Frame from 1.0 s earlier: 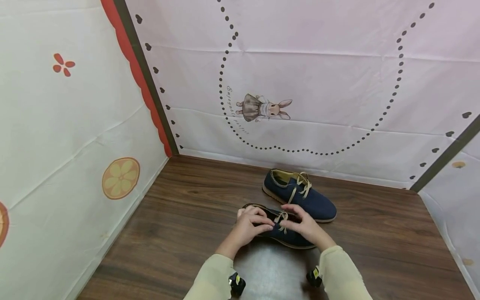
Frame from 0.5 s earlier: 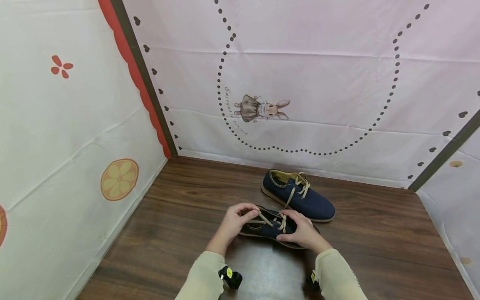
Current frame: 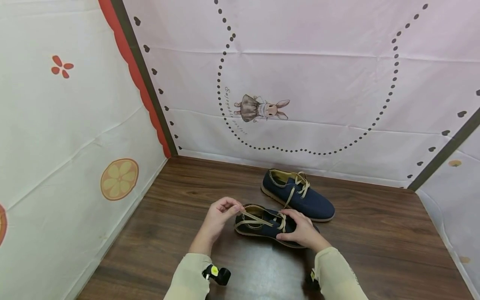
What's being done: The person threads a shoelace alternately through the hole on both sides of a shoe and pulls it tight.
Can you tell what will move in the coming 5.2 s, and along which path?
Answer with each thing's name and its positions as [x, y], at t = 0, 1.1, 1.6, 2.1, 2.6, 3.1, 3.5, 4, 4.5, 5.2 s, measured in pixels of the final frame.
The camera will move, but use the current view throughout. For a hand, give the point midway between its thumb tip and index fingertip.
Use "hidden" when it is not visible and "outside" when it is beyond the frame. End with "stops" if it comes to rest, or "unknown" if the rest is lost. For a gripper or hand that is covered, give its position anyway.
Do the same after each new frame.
left hand: [229, 205] [227, 229] [220, 206] [225, 191] [250, 196] [260, 199] [260, 209] stops
right hand: [268, 222] [268, 222] [268, 222] [268, 222] [267, 207] [266, 204] [270, 210] [268, 214] [265, 215] [264, 213]

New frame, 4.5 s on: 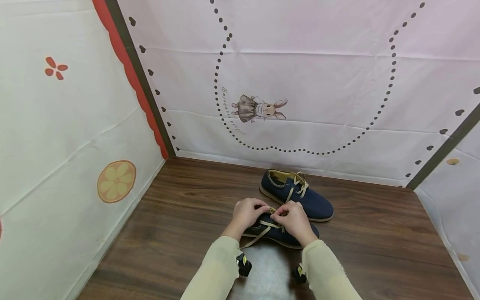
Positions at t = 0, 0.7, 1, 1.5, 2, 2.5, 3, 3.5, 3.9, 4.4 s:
beige shoelace: [270, 223] [269, 224] [270, 224] [272, 221] [273, 217] stops
left hand: [259, 206] [258, 206] [260, 209] [258, 205] [243, 194] [227, 190] [219, 184] [226, 201] [231, 204] unknown
right hand: [263, 216] [262, 214] [264, 214] [267, 221] [268, 223] [268, 224] [268, 223] [268, 223] [281, 212] unknown

